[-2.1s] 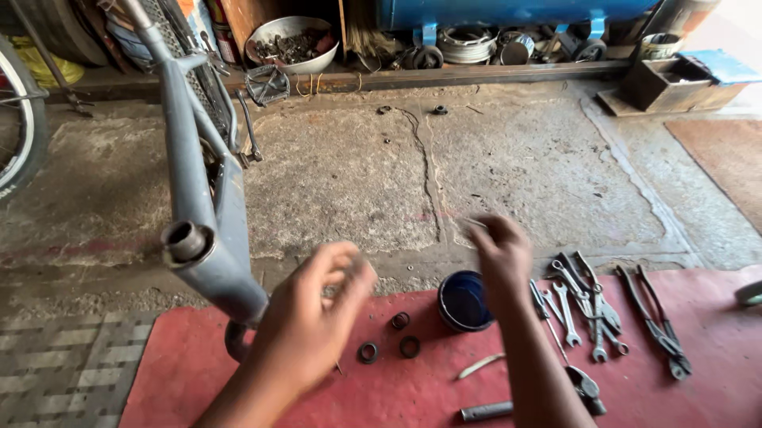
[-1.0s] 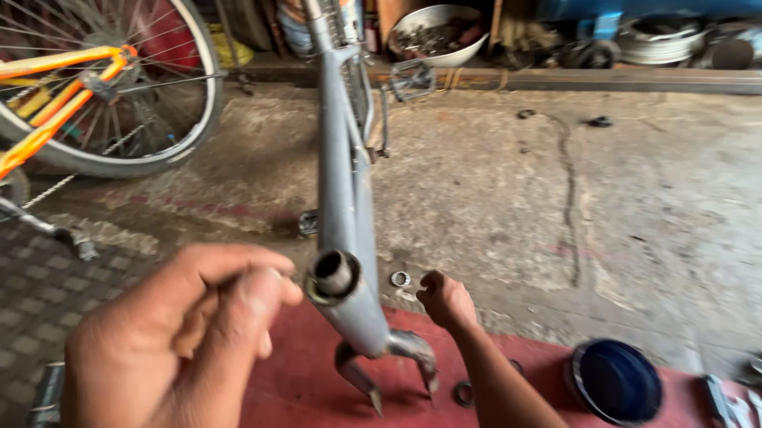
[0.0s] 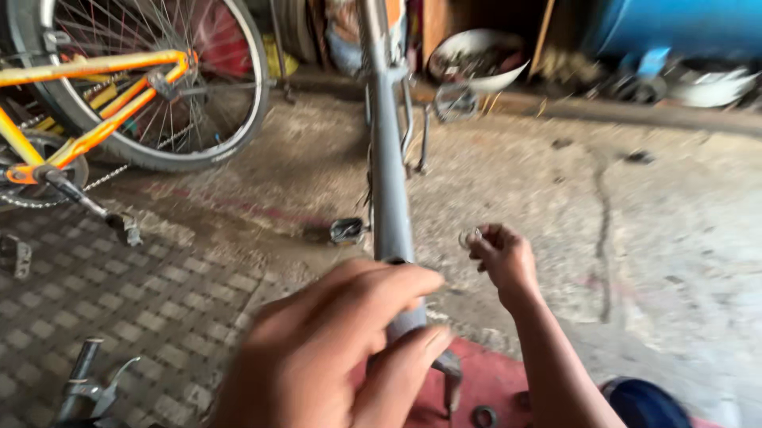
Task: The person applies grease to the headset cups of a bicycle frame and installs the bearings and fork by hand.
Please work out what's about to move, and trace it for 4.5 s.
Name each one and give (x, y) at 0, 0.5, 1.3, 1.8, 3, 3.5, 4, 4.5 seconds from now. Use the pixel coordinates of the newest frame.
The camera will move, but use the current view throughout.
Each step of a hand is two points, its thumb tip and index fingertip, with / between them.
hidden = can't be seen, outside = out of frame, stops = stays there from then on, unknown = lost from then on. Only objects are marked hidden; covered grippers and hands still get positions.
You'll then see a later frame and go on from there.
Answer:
dark blue grease tub: (643, 407) (643, 407) (643, 407) (652, 294) hidden hidden (675, 398) outside
left hand: (422, 332)/(413, 276) (464, 283)/(484, 294) outside outside unknown
right hand: (469, 239)/(473, 239) (575, 280)/(574, 257) outside (732, 370)/(749, 352) outside unknown

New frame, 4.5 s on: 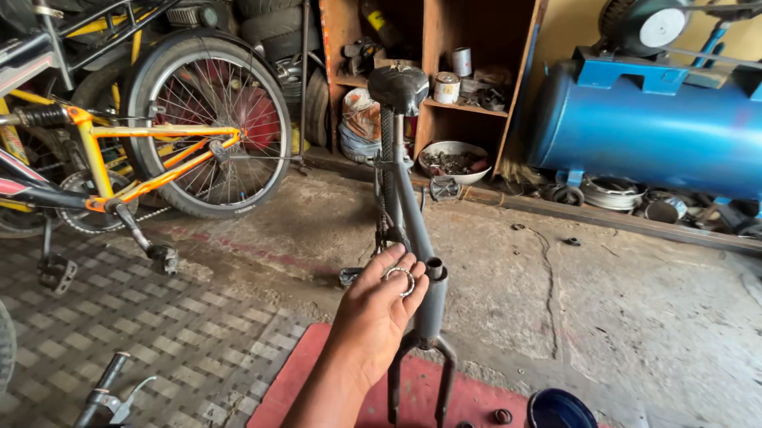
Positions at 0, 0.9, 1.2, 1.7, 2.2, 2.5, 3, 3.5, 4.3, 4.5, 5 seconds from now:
silver ball bearing retainer ring: (399, 282) (362, 283) (377, 274) (382, 276) (379, 274) (376, 274) (373, 272) (404, 266) (404, 276) (400, 270) (414, 273)
left hand: (401, 278)/(407, 254) (367, 285)/(370, 256) (385, 274)/(394, 262) (388, 278)/(393, 263) (384, 274)/(390, 259) (382, 275)/(388, 259) (379, 270)/(389, 260) (394, 268)/(406, 271) (380, 257)/(395, 278) (376, 256)/(394, 276) (396, 266)/(413, 280)
right hand: (574, 406)/(590, 406) (499, 291)/(469, 258) (494, 284)/(459, 262) (494, 278)/(453, 269) (453, 286)/(427, 250) (464, 285)/(428, 256) (476, 297)/(432, 272) (456, 292)/(426, 238) (447, 294)/(404, 259) (446, 304)/(411, 274) (454, 286)/(415, 246)

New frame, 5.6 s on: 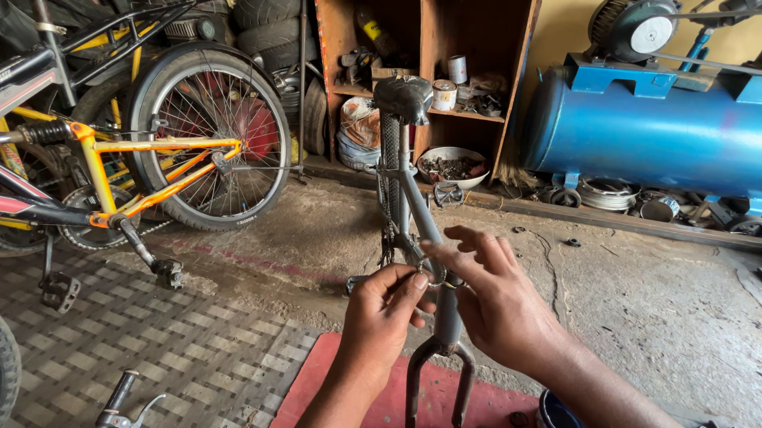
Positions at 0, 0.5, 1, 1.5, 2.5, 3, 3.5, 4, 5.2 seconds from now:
silver ball bearing retainer ring: (431, 272) (427, 268) (426, 267) (439, 267) (423, 271) (415, 260) (404, 252) (406, 252) (465, 257)
left hand: (423, 277)/(433, 281) (419, 275)/(431, 279) (423, 275)/(432, 275) (438, 285)/(440, 292) (409, 270)/(420, 272) (399, 262)/(410, 264) (389, 257)/(401, 259) (393, 258)/(403, 259) (438, 295)/(430, 274)
right hand: (471, 288)/(432, 240) (480, 286)/(441, 235) (471, 293)/(435, 242) (444, 297)/(459, 222) (465, 298)/(437, 244) (464, 299)/(432, 244) (454, 304)/(418, 260) (448, 301)/(421, 257) (462, 268)/(477, 261)

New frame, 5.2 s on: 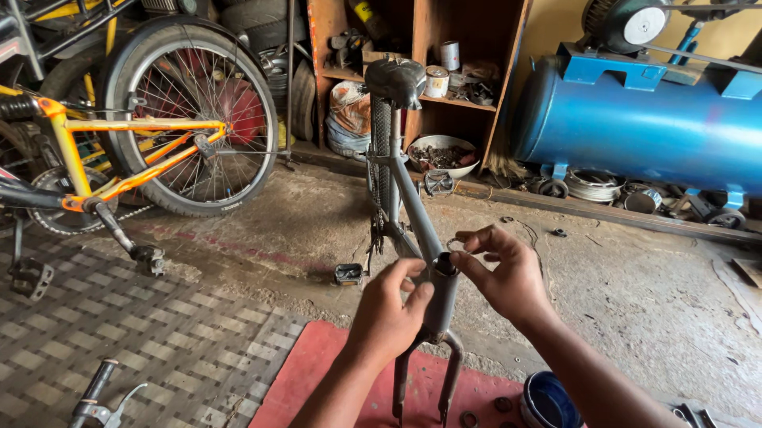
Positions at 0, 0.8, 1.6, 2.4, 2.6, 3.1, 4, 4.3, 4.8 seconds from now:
silver ball bearing retainer ring: (458, 247) (450, 271) (446, 269) hidden hidden hidden hidden hidden hidden
dark threaded headset race ring: (469, 420) (469, 420) (469, 420) (469, 420) (469, 420) (469, 420) (505, 347) (542, 238) (576, 292)
left hand: (431, 286)/(423, 264) (430, 295)/(434, 262) (419, 292)/(431, 262) (417, 297)/(409, 253) (426, 303)/(429, 244) (453, 287)/(447, 246) (475, 265)/(468, 234) (461, 255)/(459, 226) (443, 239)/(444, 228)
right hand: (456, 258)/(471, 252) (483, 273)/(460, 255) (488, 274)/(459, 258) (490, 277)/(448, 239) (483, 277)/(452, 256) (488, 356)/(491, 341) (508, 343)/(497, 349) (504, 236)/(505, 235) (511, 217)/(477, 234)

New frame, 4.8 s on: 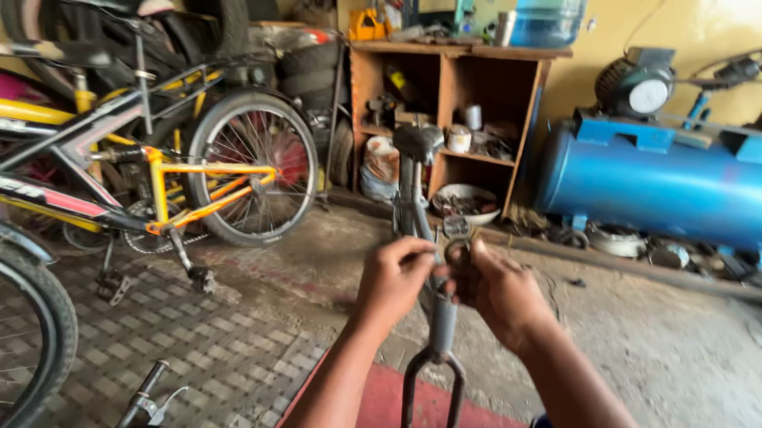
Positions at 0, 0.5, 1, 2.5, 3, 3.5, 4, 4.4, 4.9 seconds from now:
dark threaded headset race ring: (458, 253) (427, 245) (426, 256) (406, 253) (407, 252) (414, 253) stops
left hand: (429, 251)/(431, 244) (427, 275)/(424, 262) (430, 273)/(431, 265) (420, 264)/(421, 260) (416, 263)/(418, 255) (418, 262)/(418, 253) (419, 264)/(417, 256) stops
right hand: (479, 236)/(454, 248) (448, 269)/(455, 262) (444, 286)/(448, 257) (443, 282)/(423, 267) (441, 281)/(421, 264) (439, 286)/(431, 266) (436, 287)/(438, 269) (429, 284)/(422, 259) (428, 284)/(429, 260)

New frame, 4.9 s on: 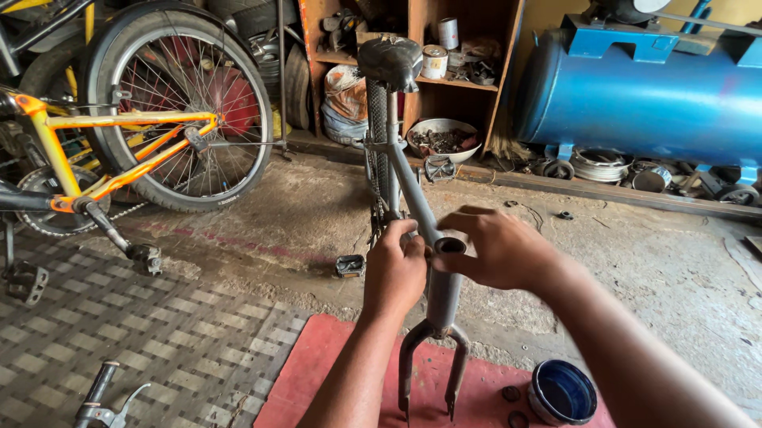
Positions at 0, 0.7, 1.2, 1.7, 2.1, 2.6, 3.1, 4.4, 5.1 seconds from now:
left hand: (419, 236)/(415, 224) (421, 238)/(417, 224) (456, 255)/(422, 238) (454, 261)/(451, 246) (444, 273)/(452, 242) (450, 261)/(449, 244) (457, 250)/(456, 210) (468, 293)/(435, 234) (431, 278)/(434, 246)
right hand: (438, 261)/(434, 228) (430, 265)/(440, 220) (484, 227)/(479, 215) (508, 235)/(509, 219) (513, 238)/(518, 221) (501, 244)/(507, 222) (492, 248)/(490, 221) (454, 264)/(448, 230) (455, 265)/(451, 223)

